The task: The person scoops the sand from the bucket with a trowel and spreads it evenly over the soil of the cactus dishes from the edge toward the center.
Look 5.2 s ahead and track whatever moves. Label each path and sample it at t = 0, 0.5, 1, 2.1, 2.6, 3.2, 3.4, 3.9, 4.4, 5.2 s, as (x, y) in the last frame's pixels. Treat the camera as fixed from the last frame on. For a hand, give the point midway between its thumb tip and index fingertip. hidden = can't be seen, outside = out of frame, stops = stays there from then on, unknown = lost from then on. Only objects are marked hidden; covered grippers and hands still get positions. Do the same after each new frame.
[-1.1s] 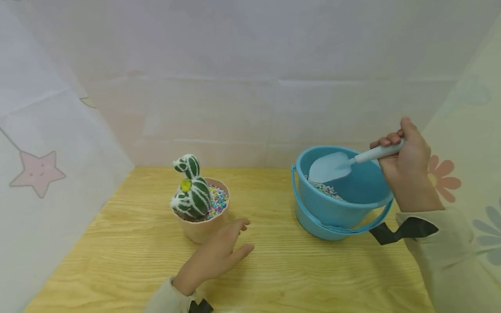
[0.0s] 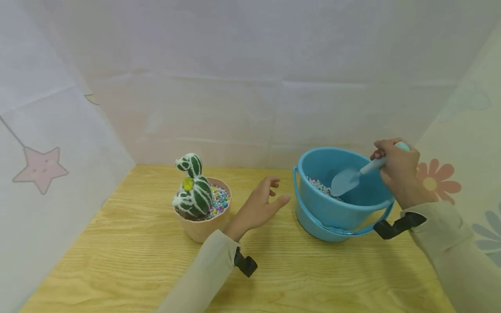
light blue plastic trowel: (366, 170) (366, 174) (364, 181) (349, 183) (344, 186) (344, 178) (346, 177) (353, 173) (362, 169) (365, 168)
left hand: (291, 187) (307, 170) (318, 174) stops
right hand: (386, 144) (377, 149) (364, 160) (346, 162) (365, 155) (387, 149) (394, 154) (408, 152) (424, 158) (427, 163)

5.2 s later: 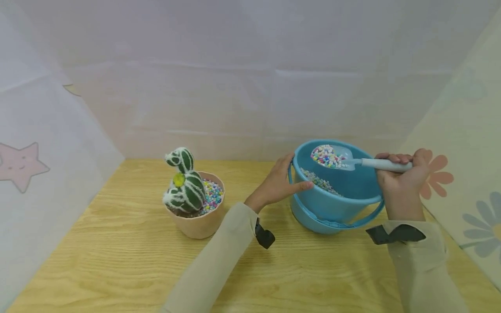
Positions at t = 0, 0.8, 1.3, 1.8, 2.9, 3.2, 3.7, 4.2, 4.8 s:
light blue plastic trowel: (361, 162) (361, 163) (357, 163) (347, 162) (310, 161) (297, 160) (275, 162) (258, 167) (249, 177)
left hand: (310, 167) (305, 169) (296, 172) (286, 174) (267, 188) (263, 196) (255, 208) (246, 222) (221, 235)
right hand: (424, 157) (426, 158) (425, 158) (412, 155) (369, 146) (353, 143) (328, 141) (309, 145) (298, 153)

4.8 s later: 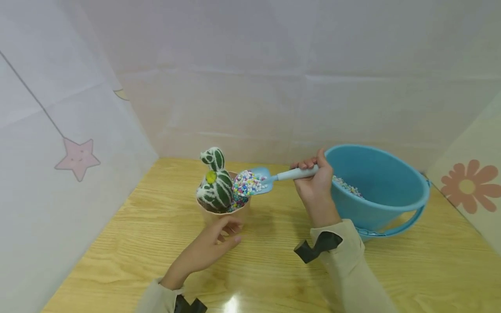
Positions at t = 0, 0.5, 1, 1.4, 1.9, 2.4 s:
light blue plastic trowel: (276, 177) (276, 182) (274, 186) stops
left hand: (248, 232) (224, 227) (204, 212) (202, 198) (212, 192) (211, 192)
right hand: (326, 156) (325, 160) (322, 164) (319, 167) stops

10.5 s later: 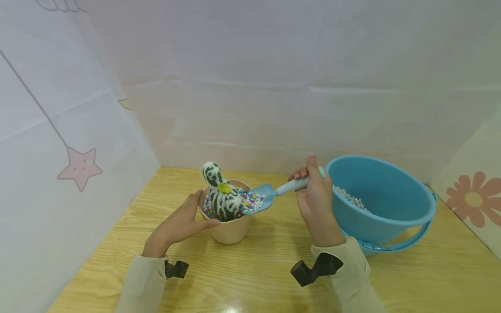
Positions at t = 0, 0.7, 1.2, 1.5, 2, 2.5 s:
right hand: (318, 161) (313, 161) (316, 160) (318, 159) (313, 157) (306, 156)

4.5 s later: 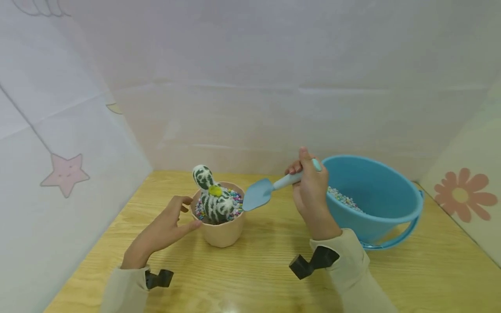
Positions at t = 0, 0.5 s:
light blue plastic trowel: (278, 184) (290, 186)
left hand: (201, 211) (199, 224)
right hand: (310, 155) (326, 158)

